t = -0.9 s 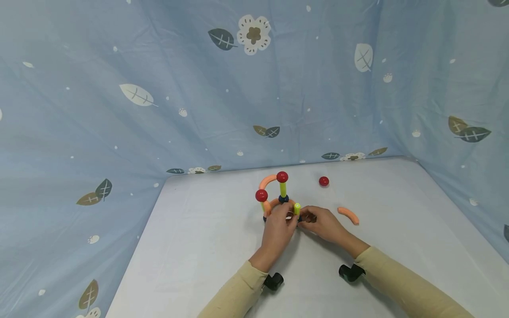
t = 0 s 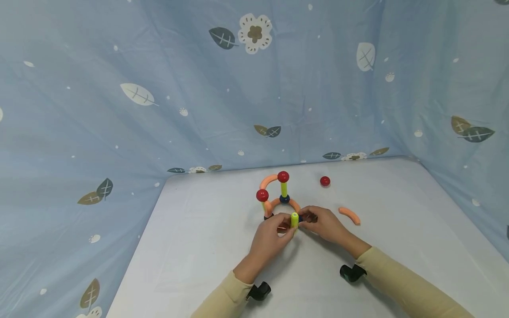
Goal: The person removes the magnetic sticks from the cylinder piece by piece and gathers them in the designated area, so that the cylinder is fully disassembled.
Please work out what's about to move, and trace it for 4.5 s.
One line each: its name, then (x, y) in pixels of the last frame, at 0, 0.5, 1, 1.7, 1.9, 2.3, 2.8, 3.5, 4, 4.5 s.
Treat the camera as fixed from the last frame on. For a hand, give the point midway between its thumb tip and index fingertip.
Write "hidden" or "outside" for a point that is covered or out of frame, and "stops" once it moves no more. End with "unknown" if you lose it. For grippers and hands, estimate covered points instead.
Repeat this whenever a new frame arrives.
lime green straight magnetic stick: (294, 222) (271, 227) (236, 222) (221, 221) stops
left hand: (294, 227) (270, 232) (235, 227) (218, 219) (217, 220) (216, 222) (215, 221) (250, 220) (266, 219) (268, 226)

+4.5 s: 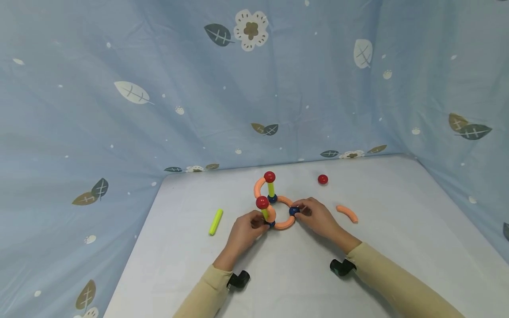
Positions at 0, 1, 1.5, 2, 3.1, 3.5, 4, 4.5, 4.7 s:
orange curved magnetic stick: (271, 214) (287, 217) (287, 217) (287, 217) (287, 215) (288, 215) (305, 216) (335, 211) (343, 211)
red magnetic ball: (262, 203) (275, 211) stops
left hand: (266, 225) (275, 232) (262, 224) (245, 206) (278, 211) stops
right hand: (293, 213) (292, 205) (295, 208) (290, 211) (282, 215) (282, 214) (300, 212) (331, 209) (341, 207)

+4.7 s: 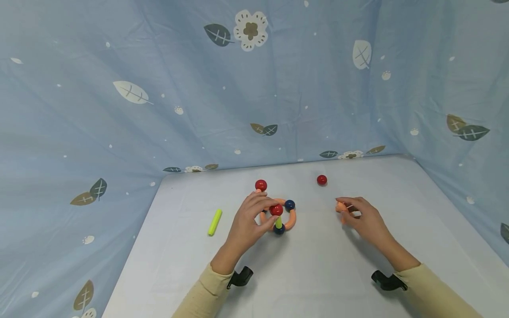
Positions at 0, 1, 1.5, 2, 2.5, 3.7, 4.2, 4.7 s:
orange curved magnetic stick: (342, 211) (369, 213) (369, 213) (367, 212) hidden (369, 215) stops
left hand: (277, 211) (276, 211) (277, 212) (277, 212) (275, 212) (266, 208) stops
right hand: (340, 208) (363, 213) (364, 213) (365, 210) (356, 204) (287, 211) (271, 213) (270, 212)

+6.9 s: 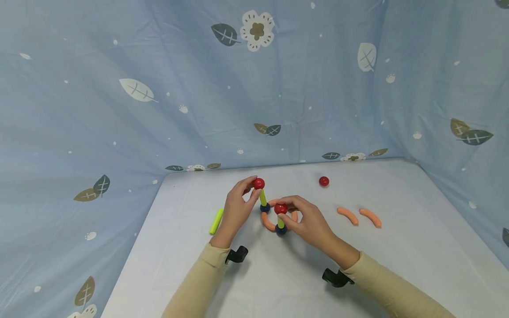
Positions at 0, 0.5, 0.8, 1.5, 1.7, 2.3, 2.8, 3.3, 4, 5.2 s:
red magnetic ball: (280, 208) (280, 208) (281, 208) (281, 209) (281, 209) (280, 208) (280, 208) (280, 208) (281, 208) (301, 197)
left hand: (257, 184) (260, 184) (261, 185) (260, 184) (260, 184) (254, 189) (252, 205) (274, 222) (280, 221) (280, 222)
right hand: (276, 212) (276, 212) (276, 211) (276, 211) (276, 211) (276, 211) (275, 211) (276, 210) (277, 209) (298, 197)

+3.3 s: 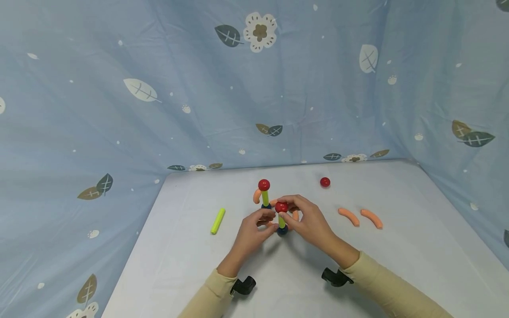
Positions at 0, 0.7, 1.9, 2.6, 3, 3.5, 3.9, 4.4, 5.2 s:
red magnetic ball: (282, 208) (283, 208) (303, 197) (315, 187) stops
right hand: (277, 210) (278, 209) (299, 198) (313, 188) (313, 187) (313, 187) (313, 188) (307, 197) (286, 229)

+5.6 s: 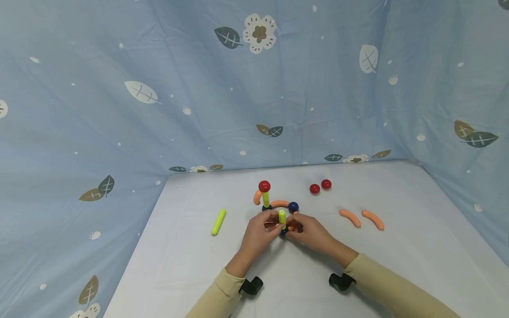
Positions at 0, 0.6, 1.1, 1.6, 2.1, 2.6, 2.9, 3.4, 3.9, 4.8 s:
right hand: (283, 232) (283, 232) (283, 232) (284, 232) (284, 232) (283, 232) (283, 232) (283, 232) (283, 232) (284, 206)

